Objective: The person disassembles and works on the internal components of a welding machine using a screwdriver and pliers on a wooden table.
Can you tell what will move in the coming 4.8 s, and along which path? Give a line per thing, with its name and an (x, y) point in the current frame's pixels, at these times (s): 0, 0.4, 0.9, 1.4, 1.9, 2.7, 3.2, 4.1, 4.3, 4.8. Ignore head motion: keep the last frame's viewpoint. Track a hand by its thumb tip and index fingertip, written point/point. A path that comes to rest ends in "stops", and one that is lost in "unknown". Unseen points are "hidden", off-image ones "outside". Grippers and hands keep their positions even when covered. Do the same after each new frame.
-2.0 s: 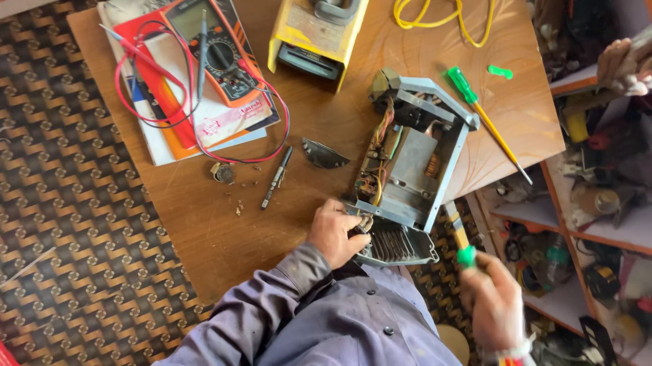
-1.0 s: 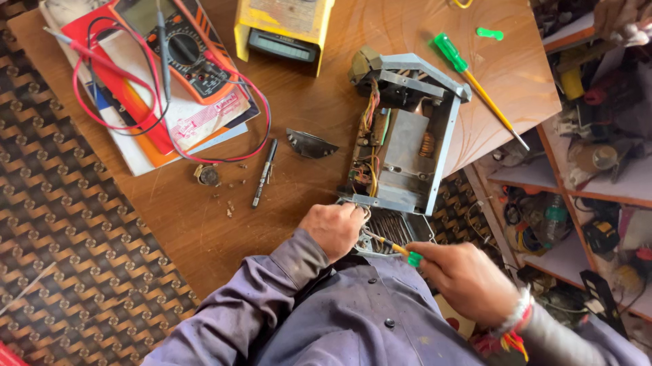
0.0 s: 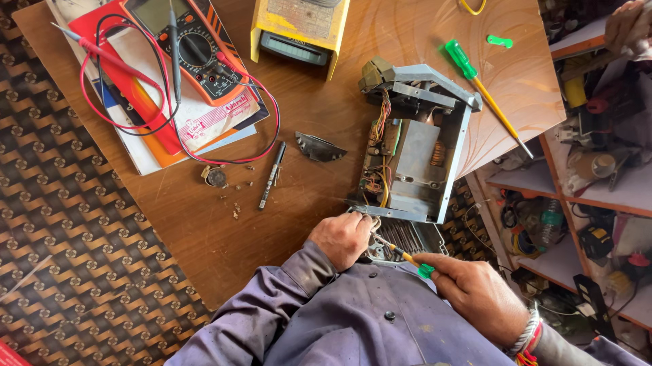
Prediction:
right hand: (428, 278)/(414, 254) (427, 279)/(411, 256) (421, 275)/(413, 256) (422, 271)/(414, 254) (416, 274)/(409, 271) (421, 282)/(414, 260) (420, 273)/(411, 272) (416, 272)/(411, 263) (416, 278)/(416, 257) (406, 281)/(409, 261)

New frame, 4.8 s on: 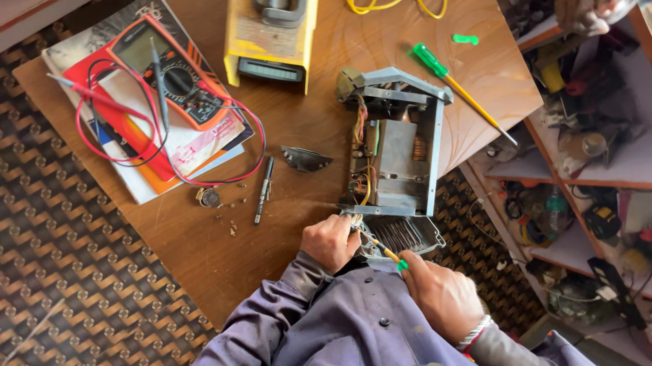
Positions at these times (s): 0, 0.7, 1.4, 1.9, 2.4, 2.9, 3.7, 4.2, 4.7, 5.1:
green-handled screwdriver with taped yellow shaft: (394, 258) (408, 270) (354, 240) (352, 245) (363, 248) (415, 244) (391, 254) (396, 244) (417, 257) (402, 256)
small wired rotary switch: (356, 222) (350, 228) hidden hidden (353, 234) (354, 230) (352, 228) (361, 227) (362, 234) (361, 237)
left hand: (359, 232)/(351, 223) (354, 237)/(353, 225) (350, 244)/(354, 233) (355, 243)/(352, 228) (348, 237)/(349, 227) (357, 241)/(346, 225) (358, 237)/(347, 226) (360, 237)/(354, 232) (364, 245)/(357, 233) (363, 247)/(355, 234)
right hand: (403, 276)/(403, 257) (392, 273)/(402, 260) (370, 243)/(362, 232) (366, 244)/(355, 231) (374, 243)/(375, 236) (415, 268)/(406, 238) (404, 268)/(396, 250) (432, 265)/(407, 243) (431, 268)/(421, 250) (410, 267)/(403, 251)

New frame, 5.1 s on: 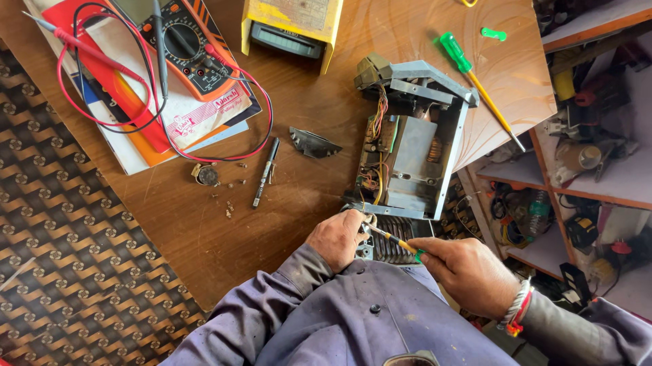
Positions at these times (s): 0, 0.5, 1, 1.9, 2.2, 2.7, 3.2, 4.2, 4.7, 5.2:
green-handled screwdriver with taped yellow shaft: (410, 248) (402, 252) (411, 241) (400, 238) (397, 240) (397, 246) (398, 252) (394, 246) (389, 236) (390, 243)
small wired rotary switch: (367, 224) (372, 225) (365, 223) (361, 222) (359, 221) (359, 222) (358, 220) (355, 220) stops
left hand: (367, 235)/(360, 221) (363, 236)/(366, 229) (366, 237)/(361, 219) (365, 229)/(359, 216) (363, 227)/(355, 216) (362, 228)/(354, 219) (360, 227)/(352, 217) (358, 224)/(350, 216) stops
right hand: (418, 260)/(410, 243) (433, 270)/(420, 258) (423, 256)/(417, 236) (432, 258)/(410, 235) (423, 261)/(408, 238) (421, 268)/(405, 242) (406, 261)/(403, 256) (419, 269)/(408, 252) (415, 260)/(398, 231) (419, 268)/(402, 242)

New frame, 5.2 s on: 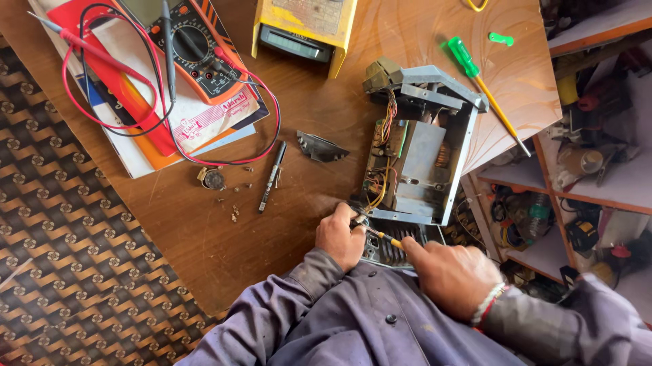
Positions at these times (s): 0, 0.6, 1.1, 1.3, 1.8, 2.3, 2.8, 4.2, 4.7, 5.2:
right hand: (426, 269)/(409, 243) (407, 264)/(403, 248) (419, 258)/(409, 245) (407, 265)/(402, 254) (400, 260)/(404, 237) (404, 259)/(406, 240) (404, 261)/(402, 238) (407, 259)/(405, 236) (413, 262)/(408, 236) (417, 265)/(410, 239)

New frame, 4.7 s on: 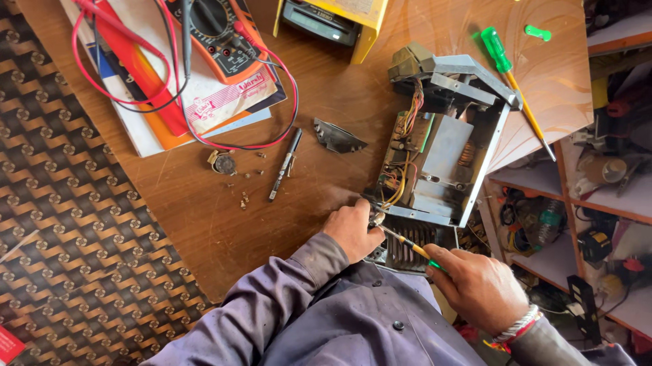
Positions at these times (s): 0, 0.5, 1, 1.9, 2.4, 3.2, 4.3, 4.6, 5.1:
green-handled screwdriver with taped yellow shaft: (423, 253) (418, 251) (413, 250) (414, 247) (416, 249) (404, 249) (408, 257) (406, 252) (400, 261)
left hand: (381, 228)/(365, 215) (379, 232)/(365, 219) (377, 231)/(362, 225) (379, 233)/(366, 223) (379, 233)/(362, 227) (376, 234)/(365, 230) (378, 234)/(362, 229) stops
right hand: (428, 274)/(424, 245) (432, 277)/(426, 248) (434, 274)/(421, 247) (427, 268)/(423, 249) (427, 263)/(407, 238) (416, 275)/(410, 242) (425, 294)/(413, 251) (420, 275)/(417, 246) (405, 274)/(402, 269)

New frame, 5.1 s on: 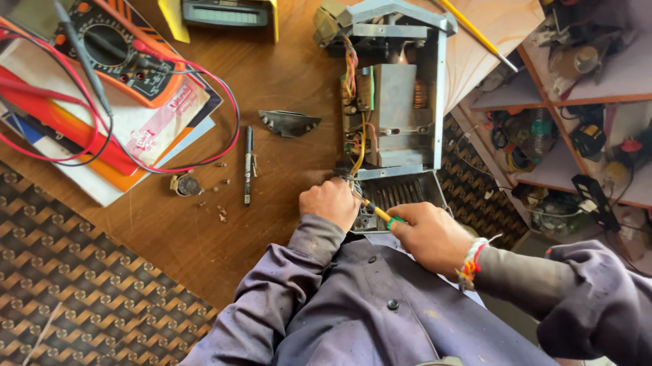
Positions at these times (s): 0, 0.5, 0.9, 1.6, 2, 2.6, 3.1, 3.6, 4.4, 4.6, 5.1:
green-handled screwdriver with taped yellow shaft: (384, 216) (402, 210) (371, 185) (360, 195) (360, 199) (362, 203) (365, 202) (395, 230) (394, 228) (394, 228) (401, 227)
small wired rotary switch: (356, 189) (349, 185) (348, 186) (342, 199) hidden hidden hidden (345, 201) (350, 201) (354, 202) (348, 203)
left hand: (356, 187)/(341, 196) (359, 191)/(345, 189) (357, 194)/(340, 189) (353, 205)/(347, 194) (353, 201)/(349, 196) (356, 207)/(352, 202) (350, 206)/(350, 197) (353, 212)/(352, 200) (356, 214)/(348, 197) (360, 215)/(353, 198) (352, 213)/(354, 201)
right hand: (391, 226)/(390, 222) (408, 229)/(406, 208) (369, 203)/(366, 183) (357, 203)/(353, 194) (357, 203)/(351, 192) (360, 203)/(351, 188) (358, 209)/(355, 197) (407, 249)/(398, 222) (408, 247)/(398, 221) (406, 246)/(397, 219) (414, 246)/(402, 220)

